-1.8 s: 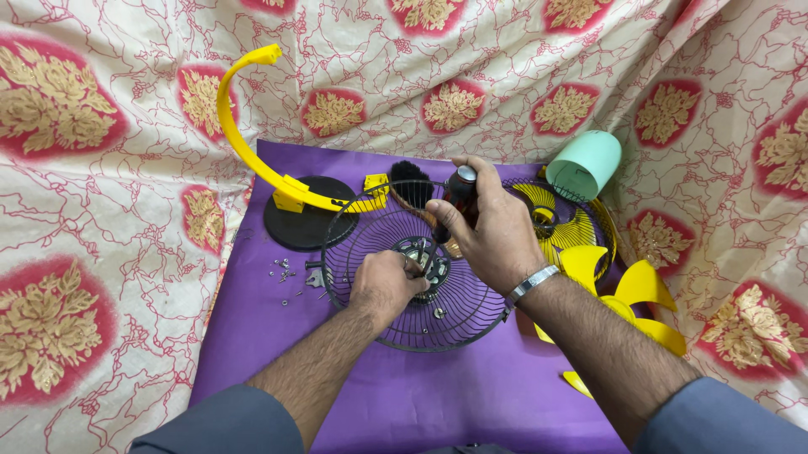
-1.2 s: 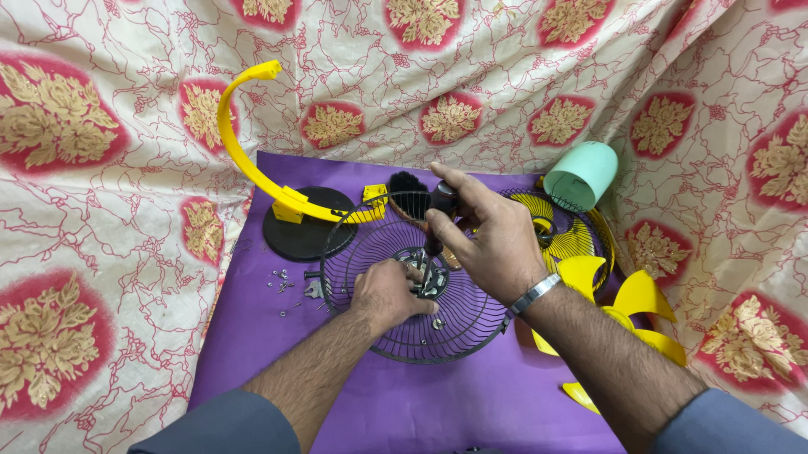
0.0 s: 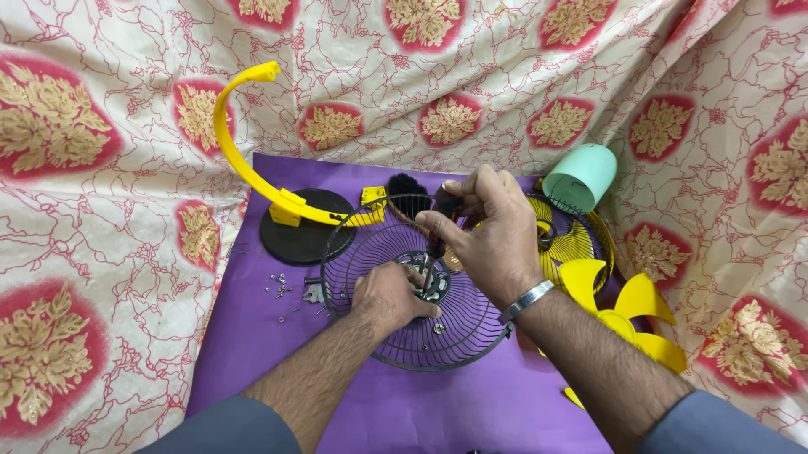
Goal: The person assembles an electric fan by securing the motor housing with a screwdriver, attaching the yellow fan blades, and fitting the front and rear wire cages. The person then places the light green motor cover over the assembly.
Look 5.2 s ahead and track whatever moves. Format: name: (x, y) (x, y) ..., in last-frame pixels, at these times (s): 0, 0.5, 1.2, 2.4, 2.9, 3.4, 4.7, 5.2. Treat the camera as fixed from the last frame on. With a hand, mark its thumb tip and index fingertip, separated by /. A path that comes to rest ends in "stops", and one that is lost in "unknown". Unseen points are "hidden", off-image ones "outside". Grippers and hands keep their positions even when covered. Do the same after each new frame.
red and black screwdriver: (439, 230) (440, 222) (440, 219) (442, 218) (454, 223) (451, 219) (464, 221) (459, 223)
left hand: (438, 320)/(422, 291) (441, 319)/(423, 289) (441, 319)/(422, 292) (442, 318)/(421, 292) (441, 314)/(423, 292) (441, 311)/(424, 294) (424, 284)/(415, 276) (417, 276)/(421, 267)
right hand: (426, 220)/(459, 196) (428, 224)/(452, 194) (434, 223)/(457, 189) (432, 227)/(460, 199) (441, 220)/(476, 200) (440, 224)/(472, 204) (456, 221)/(485, 195) (457, 235)/(476, 196)

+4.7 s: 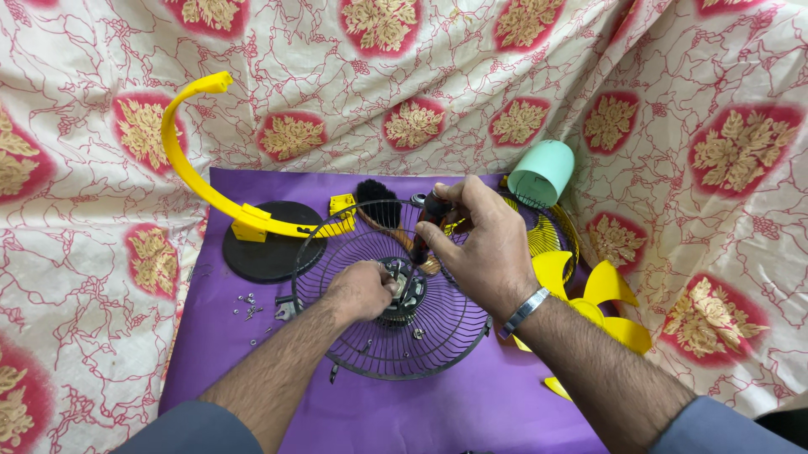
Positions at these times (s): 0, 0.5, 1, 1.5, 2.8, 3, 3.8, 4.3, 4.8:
red and black screwdriver: (428, 227) (425, 223) (417, 219) (431, 220) (427, 218) (432, 216) (441, 222) (431, 222) (560, 257)
left hand: (395, 291)/(386, 284) (388, 284)/(391, 274) (381, 290)/(391, 277) (401, 283)/(396, 274) (399, 282)/(388, 274) (400, 282)/(389, 273) (392, 289)/(394, 274) (395, 289)/(392, 274) (395, 284)/(392, 267)
right hand: (420, 228)/(446, 200) (422, 241)/(438, 202) (416, 243)/(431, 204) (418, 242)/(441, 210) (418, 248)/(434, 209) (420, 244)/(439, 210) (423, 244)/(452, 215) (410, 247)/(448, 210) (599, 265)/(597, 269)

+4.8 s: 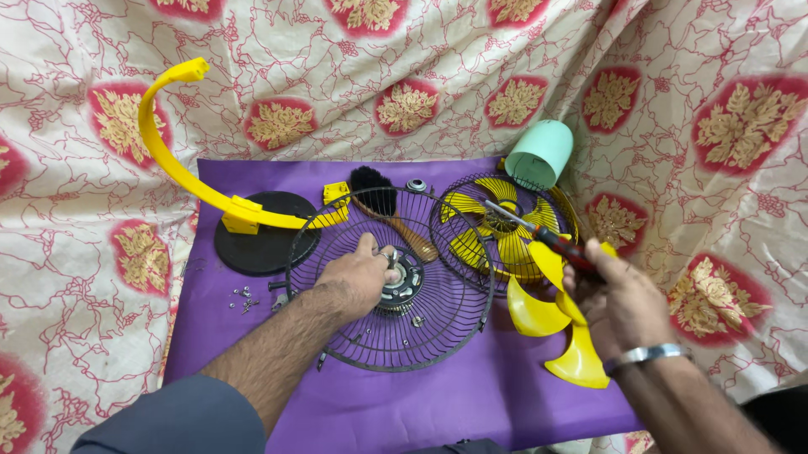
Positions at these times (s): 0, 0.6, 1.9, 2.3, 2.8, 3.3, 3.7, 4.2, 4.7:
red and black screwdriver: (555, 242) (515, 306) (494, 345) stops
glossy yellow five-blade fan propeller: (578, 305) (578, 305) (583, 297) (553, 220) (424, 234) (406, 242) (415, 218) (403, 231) (388, 257)
left hand: (390, 275)/(387, 258) (380, 287)/(382, 265) (378, 291)/(380, 269) (388, 275)/(383, 256) (311, 225)/(369, 226) (351, 217)/(371, 208) (311, 177)/(368, 188) (320, 219)/(335, 193) (314, 259)/(308, 231)
right hand: (597, 245)/(595, 249) (523, 328)/(522, 327) (578, 323)/(581, 272) (545, 238)/(563, 201) (413, 250)/(446, 219) (407, 269)/(430, 210) (424, 212)/(440, 202) (396, 249)/(421, 200) (383, 279)/(400, 231)

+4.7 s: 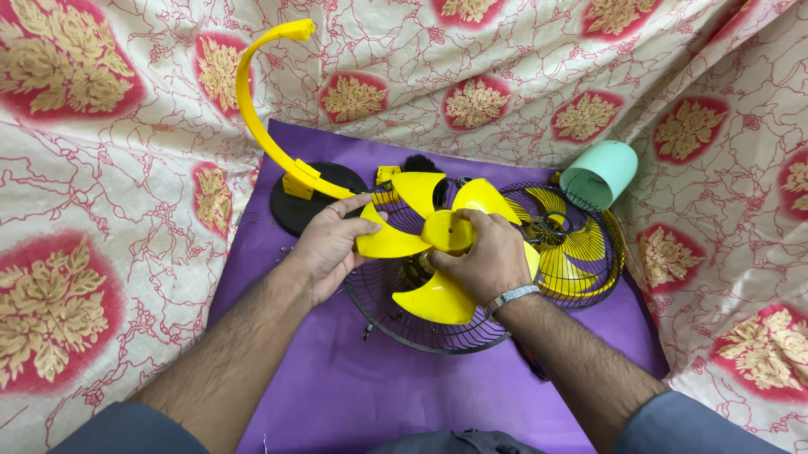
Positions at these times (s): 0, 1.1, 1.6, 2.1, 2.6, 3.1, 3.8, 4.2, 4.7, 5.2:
glossy yellow five-blade fan propeller: (448, 233) (444, 237) (448, 239) (428, 250) stops
black wire front fan cage: (555, 243) (555, 243) (576, 237) (564, 246) (566, 246) (578, 261) (617, 255) (588, 211) (446, 247) (431, 257)
left hand: (374, 223)/(371, 197) (442, 240)/(444, 226) (442, 241)/(437, 232) (334, 245)/(327, 234) (320, 285)/(303, 283) (341, 287)/(334, 269) (340, 291)/(332, 269) (335, 290)/(328, 268) (336, 292)/(327, 275) (325, 288)/(337, 275)
right hand: (433, 257)/(459, 216) (433, 259)/(447, 232) (570, 229)/(578, 225) (534, 254)/(556, 238) (529, 259)/(551, 227) (570, 264)/(589, 246) (608, 218)/(639, 229) (612, 163)/(625, 184) (424, 203)/(461, 215) (401, 227)/(439, 234)

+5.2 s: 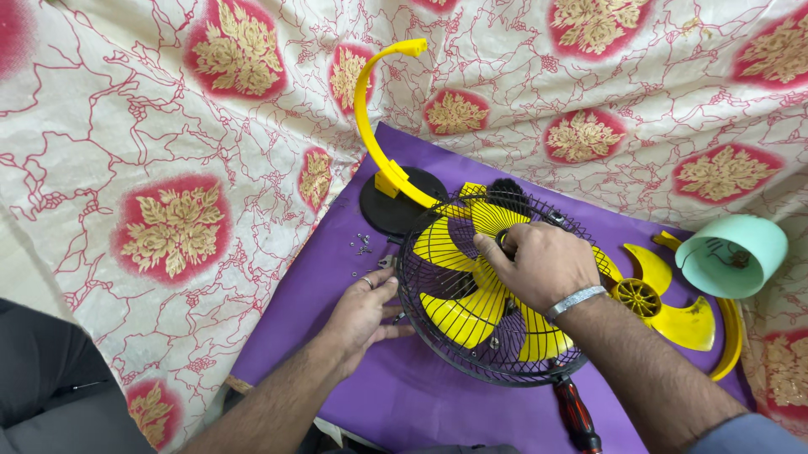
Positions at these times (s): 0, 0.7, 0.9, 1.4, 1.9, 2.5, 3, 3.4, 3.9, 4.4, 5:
left hand: (394, 279)/(407, 271) (392, 272)/(401, 272) (389, 267)/(398, 265) (403, 249)/(389, 248) (431, 255)/(382, 247) (454, 271)/(384, 248) (460, 274)/(397, 250) (460, 275)/(397, 250) (461, 271)/(400, 246) (461, 271)/(398, 250) (462, 276)/(386, 255)
right hand: (479, 241)/(514, 259) (468, 244)/(504, 263) (472, 242)/(502, 256) (605, 271)/(609, 275) (602, 263)/(605, 270) (603, 237)/(610, 246) (572, 217)/(577, 229) (577, 228)/(584, 240) (593, 240)/(575, 241) (588, 252)/(570, 238) (582, 256)/(568, 246)

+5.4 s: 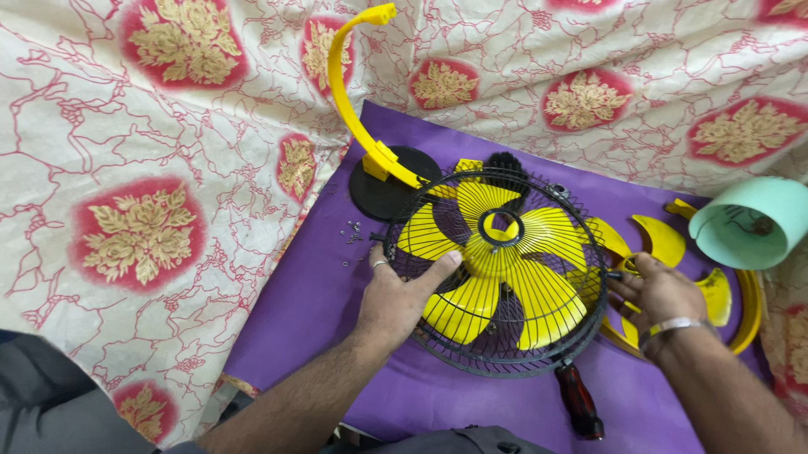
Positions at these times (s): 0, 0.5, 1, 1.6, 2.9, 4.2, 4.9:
left hand: (454, 262)/(380, 246) (448, 262)/(372, 248) (392, 213)/(404, 219) (395, 233)/(404, 220) (434, 224)/(432, 252) (400, 215)/(412, 225) (395, 231)/(412, 224)
right hand: (639, 258)/(629, 258) (581, 368)/(586, 321) (574, 358)/(589, 319) (589, 352)/(584, 317) (609, 315)/(569, 315) (568, 299)/(551, 290) (573, 297)/(555, 290)

